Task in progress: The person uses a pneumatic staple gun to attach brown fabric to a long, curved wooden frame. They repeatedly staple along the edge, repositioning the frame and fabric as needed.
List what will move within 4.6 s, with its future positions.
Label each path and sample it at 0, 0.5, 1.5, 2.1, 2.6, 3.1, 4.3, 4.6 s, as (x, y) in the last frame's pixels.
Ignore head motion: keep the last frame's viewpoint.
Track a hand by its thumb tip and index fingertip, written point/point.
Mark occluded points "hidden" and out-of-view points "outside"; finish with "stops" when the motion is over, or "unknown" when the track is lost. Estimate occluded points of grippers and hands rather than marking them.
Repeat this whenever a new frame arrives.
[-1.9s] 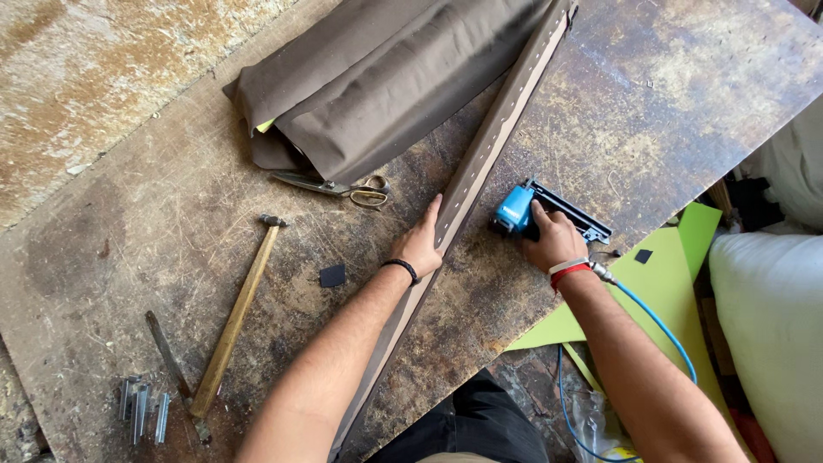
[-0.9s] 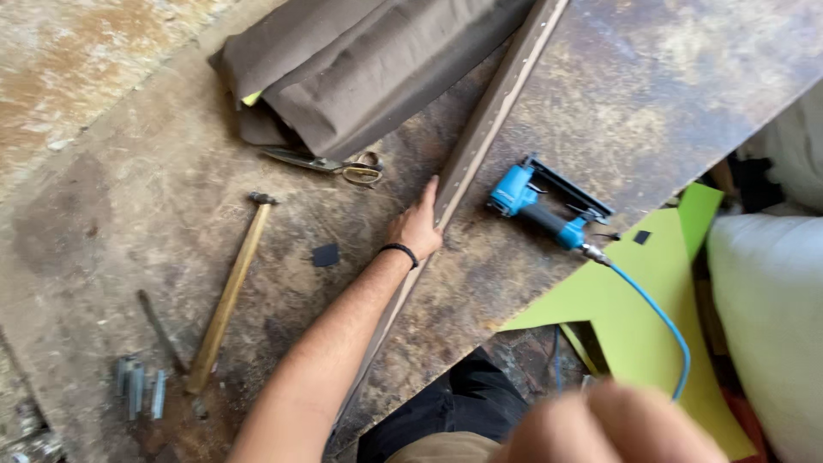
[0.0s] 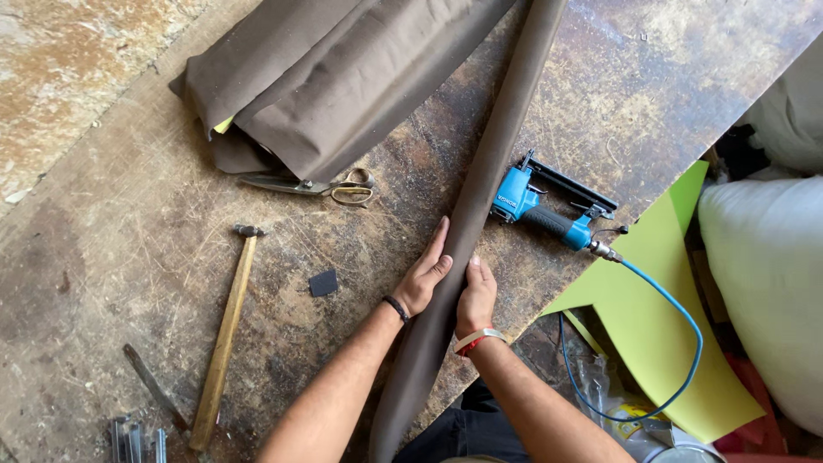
long wooden frame wrapped in brown fabric: (471, 216) (467, 207) (455, 201) (449, 206) (448, 211) (446, 211) (487, 179) (479, 179)
blue pneumatic staple gun: (547, 205) (547, 205) (540, 200) (500, 229) (488, 242) (482, 251) (570, 203) (570, 203)
left hand: (446, 255)/(441, 218) (459, 261)/(451, 207) (447, 247)/(442, 190) (439, 250)/(434, 192) (438, 256)/(436, 188) (437, 265)/(430, 189) (480, 238)/(465, 190) (476, 239)/(456, 191)
right hand: (476, 257)/(458, 258) (463, 262)/(452, 264) (523, 225)/(548, 180) (504, 250)/(507, 247) (497, 262)/(508, 261) (498, 270)/(503, 261) (482, 232)/(470, 238) (474, 225)/(464, 230)

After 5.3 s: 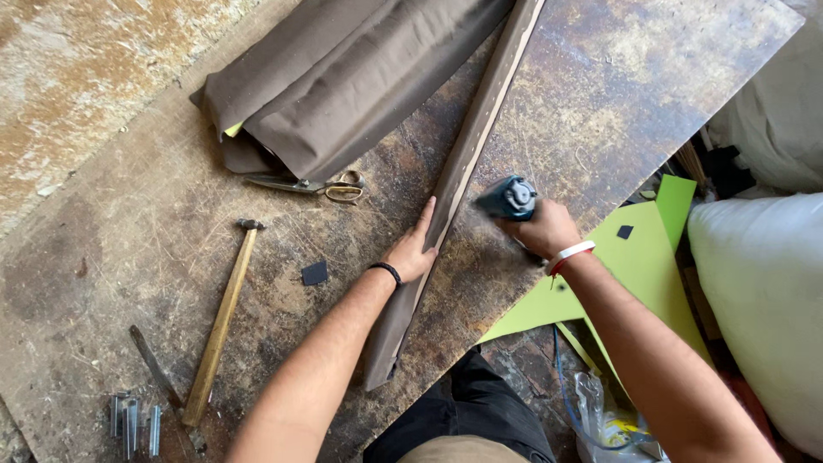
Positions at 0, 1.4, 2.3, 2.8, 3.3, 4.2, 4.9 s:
long wooden frame wrapped in brown fabric: (459, 174) (464, 199) (466, 201) (475, 192) (458, 164) (449, 174) (451, 182)
blue pneumatic staple gun: (513, 206) (538, 210) (538, 210) (538, 210) (530, 203) (452, 253) (429, 312)
left hand: (436, 252)/(428, 195) (450, 258)/(433, 219) (473, 254)/(464, 212) (448, 301)/(437, 253) (421, 281)/(416, 235) (408, 271)/(406, 216) (375, 289)/(382, 266)
right hand: (501, 227)/(516, 211) (457, 275)/(442, 293) (456, 266)/(443, 266) (462, 257)/(448, 255) (511, 226)/(531, 186) (461, 264)/(471, 255) (447, 324)/(463, 317)

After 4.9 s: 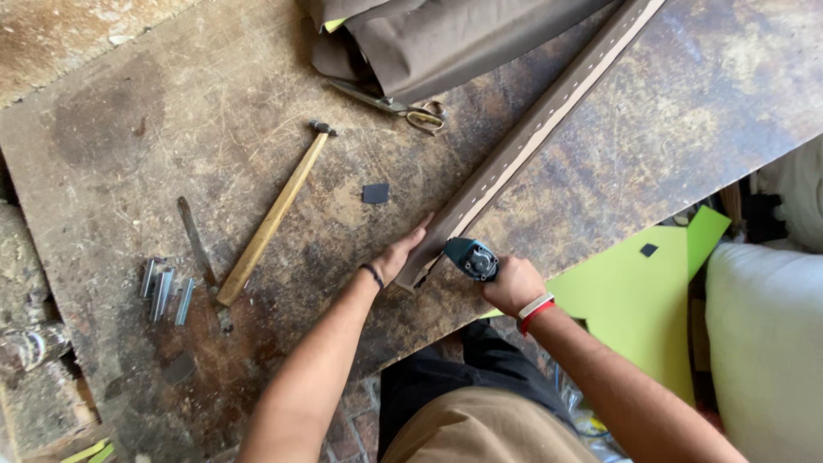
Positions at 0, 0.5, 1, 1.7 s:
long wooden frame wrapped in brown fabric: (525, 144) (524, 139) (532, 133) (530, 124)
blue pneumatic staple gun: (475, 261) (488, 249) (472, 252) (521, 228)
left hand: (421, 228)/(427, 212) (437, 249)/(446, 198) (428, 268)/(433, 204) (394, 271)/(396, 232)
right hand: (481, 280)/(496, 278) (487, 269)/(503, 269) (475, 272)/(496, 271) (521, 252)/(533, 236)

